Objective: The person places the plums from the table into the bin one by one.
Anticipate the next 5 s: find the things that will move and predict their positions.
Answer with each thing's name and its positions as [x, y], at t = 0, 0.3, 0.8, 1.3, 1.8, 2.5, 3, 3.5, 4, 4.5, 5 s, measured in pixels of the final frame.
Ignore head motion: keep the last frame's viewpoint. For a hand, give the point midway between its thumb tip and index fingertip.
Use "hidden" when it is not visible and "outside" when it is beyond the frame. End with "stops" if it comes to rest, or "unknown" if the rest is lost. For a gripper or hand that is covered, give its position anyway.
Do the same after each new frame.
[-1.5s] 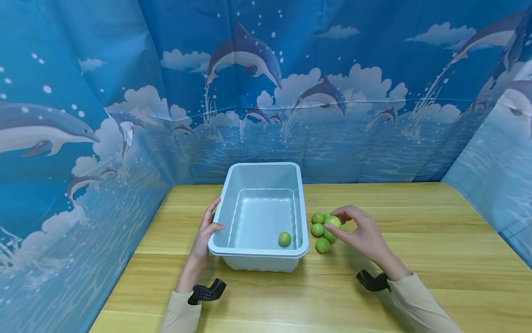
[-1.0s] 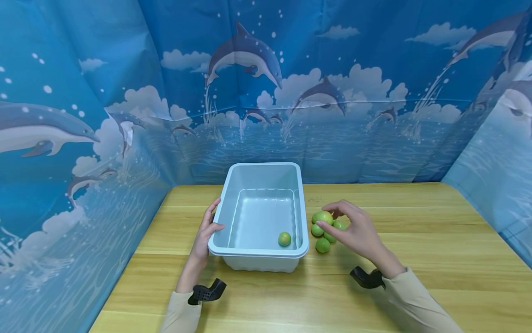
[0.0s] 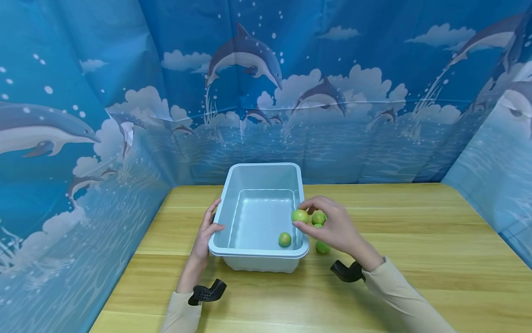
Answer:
green plum: [300, 217] [294, 220] [288, 223] [286, 224] [274, 240] stops
right hand: [305, 218] [299, 221] [292, 224] [290, 226] [301, 219] [324, 218] [330, 224] [330, 234] [329, 241] [328, 244] [329, 247]

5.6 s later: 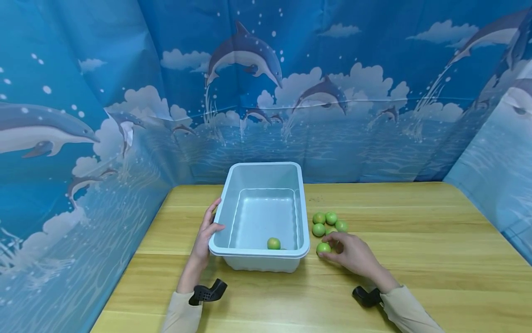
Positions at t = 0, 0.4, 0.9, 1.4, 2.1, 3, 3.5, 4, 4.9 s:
green plum: [323, 249] [324, 248] [324, 249] [325, 246] [326, 239] [327, 233] [328, 230] [327, 226] [316, 216]
right hand: [330, 249] [329, 248] [329, 248] [330, 246] [331, 239] [333, 233] [333, 230] [333, 225] [324, 218]

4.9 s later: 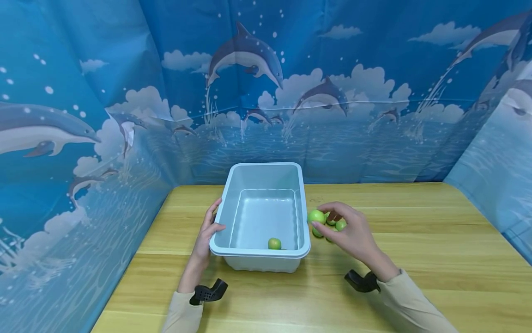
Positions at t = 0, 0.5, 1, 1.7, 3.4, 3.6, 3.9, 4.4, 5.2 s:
green plum: [316, 217] [307, 215] [297, 216] [288, 219] [285, 200] stops
right hand: [324, 219] [314, 217] [305, 218] [297, 220] [328, 210] [332, 210] [337, 218] [338, 229] [337, 235]

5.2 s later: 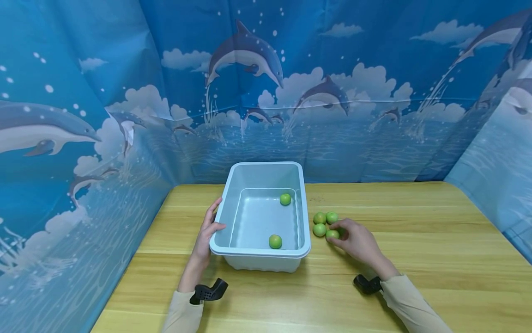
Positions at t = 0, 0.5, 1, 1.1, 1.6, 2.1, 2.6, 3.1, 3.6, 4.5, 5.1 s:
green plum: [332, 236] [333, 238] [334, 240] [334, 240] [335, 241] [334, 243] [334, 243] [334, 239] [334, 230] [333, 220] [329, 214]
right hand: [338, 234] [339, 237] [340, 238] [340, 239] [340, 240] [340, 242] [340, 242] [339, 237] [339, 229] [337, 218] [334, 212]

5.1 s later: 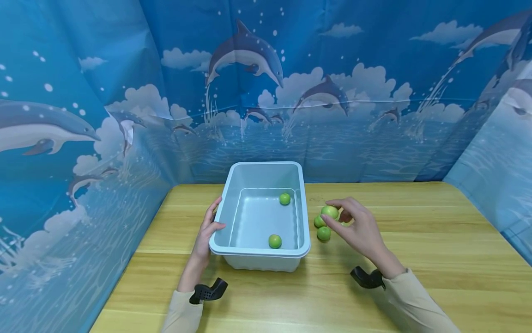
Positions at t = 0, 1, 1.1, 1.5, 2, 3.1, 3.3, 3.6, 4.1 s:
green plum: [329, 214] [310, 212] [309, 211] [302, 212] [294, 213] [289, 216] [275, 211] stops
right hand: [333, 212] [315, 212] [313, 212] [307, 213] [299, 214] [293, 218] [295, 217] [301, 213] [320, 206]

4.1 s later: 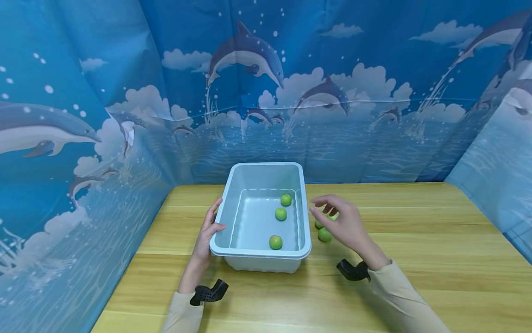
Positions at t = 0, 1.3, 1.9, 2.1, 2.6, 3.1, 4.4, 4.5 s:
right hand: [321, 207] [345, 217] [345, 222] [346, 223] [347, 225] stops

